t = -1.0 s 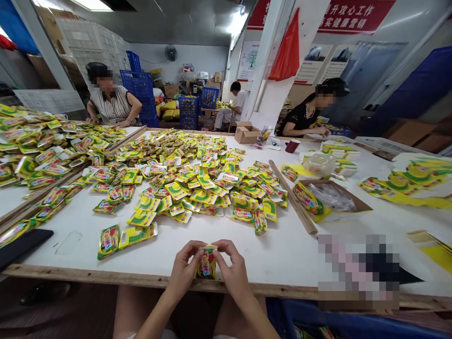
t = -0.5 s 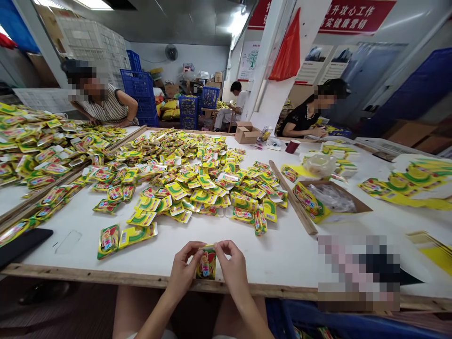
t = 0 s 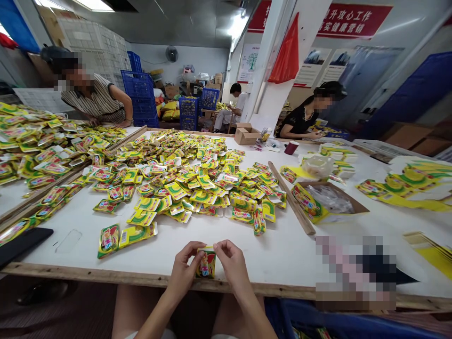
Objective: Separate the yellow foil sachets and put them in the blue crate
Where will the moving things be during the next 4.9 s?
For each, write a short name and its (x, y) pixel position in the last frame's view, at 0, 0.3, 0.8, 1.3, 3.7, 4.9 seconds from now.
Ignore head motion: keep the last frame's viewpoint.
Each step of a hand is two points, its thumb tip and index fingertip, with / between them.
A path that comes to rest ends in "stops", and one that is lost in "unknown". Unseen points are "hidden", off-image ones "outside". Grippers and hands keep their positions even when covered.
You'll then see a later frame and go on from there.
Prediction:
yellow sachet pack: (206, 263) (206, 263) (240, 272) hidden hidden hidden
yellow sachet pack: (138, 234) (138, 234) (138, 234) (138, 234) (160, 245) (209, 263)
left hand: (203, 252)/(205, 247) (204, 252)/(207, 250) (192, 250)/(193, 237) (148, 217)/(146, 210) (163, 239)/(166, 232) (202, 253)/(207, 249)
right hand: (214, 242)/(217, 252) (214, 247)/(211, 247) (252, 265)/(249, 260) unknown

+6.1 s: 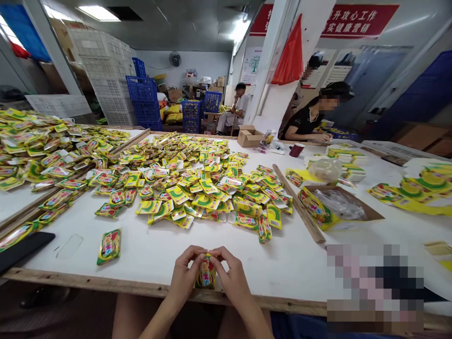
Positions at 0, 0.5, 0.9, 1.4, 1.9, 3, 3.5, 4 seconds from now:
yellow sachet pack: (109, 246) (109, 246) (127, 239) (205, 263) (209, 272) (209, 276) hidden hidden
yellow sachet pack: (148, 207) (148, 207) (148, 207) (148, 207) (148, 207) (148, 207) (148, 203) (152, 217)
left hand: (204, 254)/(208, 254) (159, 247)/(157, 234) (133, 242)/(124, 229) (203, 272)/(197, 248) (206, 260)/(209, 252) (206, 261)/(211, 259) (162, 213)/(156, 202) (152, 214)/(149, 205)

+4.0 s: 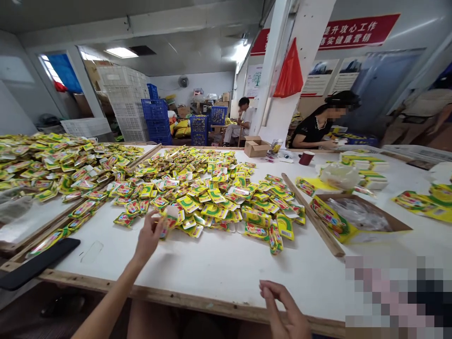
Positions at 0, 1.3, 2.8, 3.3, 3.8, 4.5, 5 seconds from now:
yellow sachet pack: (165, 224) (210, 278) hidden hidden hidden hidden hidden
yellow sachet pack: (173, 219) (173, 219) (166, 227) (216, 280) stops
left hand: (165, 221)/(162, 213) (207, 264)/(209, 263) (163, 229)/(158, 218) (212, 274)/(214, 255) (214, 260)/(214, 258) (212, 262)/(213, 258) (212, 264)/(213, 256)
right hand: (257, 288)/(254, 284) (214, 263)/(212, 264) unknown

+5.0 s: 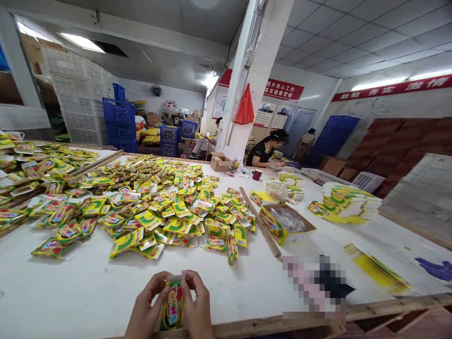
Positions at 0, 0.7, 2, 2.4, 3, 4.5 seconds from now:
yellow sachet pack: (232, 249) (232, 249) (232, 249) (232, 249) (209, 278) (180, 300)
left hand: (169, 286)/(172, 276) (174, 285)/(174, 280) (170, 293)/(172, 281) (173, 294)/(176, 289) (177, 289)/(176, 272) (180, 279)/(181, 279)

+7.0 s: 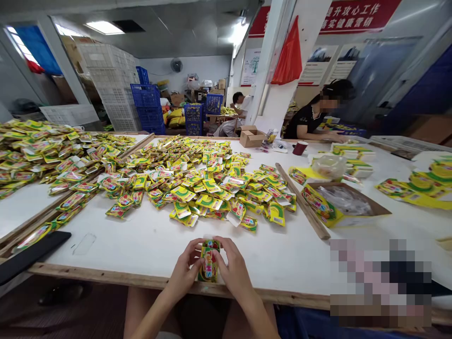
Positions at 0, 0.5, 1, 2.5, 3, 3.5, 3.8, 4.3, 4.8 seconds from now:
yellow sachet pack: (208, 260) (206, 261) (208, 260) (209, 263) (243, 269) hidden hidden hidden hidden
yellow sachet pack: (182, 209) (182, 209) (182, 209) (182, 209) (182, 209) (175, 208) (212, 261) (212, 260) (215, 268)
left hand: (205, 257)/(206, 240) (205, 258)/(206, 242) (206, 253)/(208, 251) (206, 250)/(209, 249) (208, 251)/(210, 236) (180, 204)/(182, 205) (207, 243)/(209, 245) (207, 252)/(208, 241) (203, 268)/(207, 261)
right hand: (217, 250)/(212, 237) (214, 248)/(209, 248) (217, 250)/(215, 246) (215, 249)/(213, 250) (251, 265)/(247, 259) (278, 286)/(273, 280) (220, 259)/(218, 249) (219, 247)/(213, 250) (223, 269)/(219, 258)

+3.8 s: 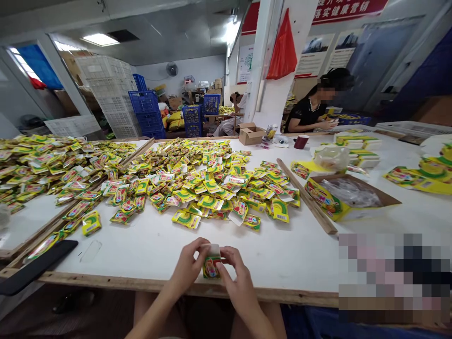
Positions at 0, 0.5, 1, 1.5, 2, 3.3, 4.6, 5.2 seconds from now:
yellow sachet pack: (211, 263) (213, 262) (217, 271) (217, 266) (216, 263) hidden hidden hidden
yellow sachet pack: (186, 219) (186, 219) (186, 219) (186, 219) (186, 219) (184, 219) (212, 263) (212, 263)
left hand: (208, 245)/(211, 247) (209, 254)/(210, 243) (205, 271)/(209, 263) (214, 248)/(215, 248) (213, 244)/(214, 246) (192, 221)/(194, 215) (212, 247)/(213, 246) (212, 248)/(215, 249)
right hand: (222, 260)/(220, 250) (221, 248)/(215, 252) (226, 271)/(222, 260) (219, 247)/(217, 248) (218, 242)/(218, 247) unknown

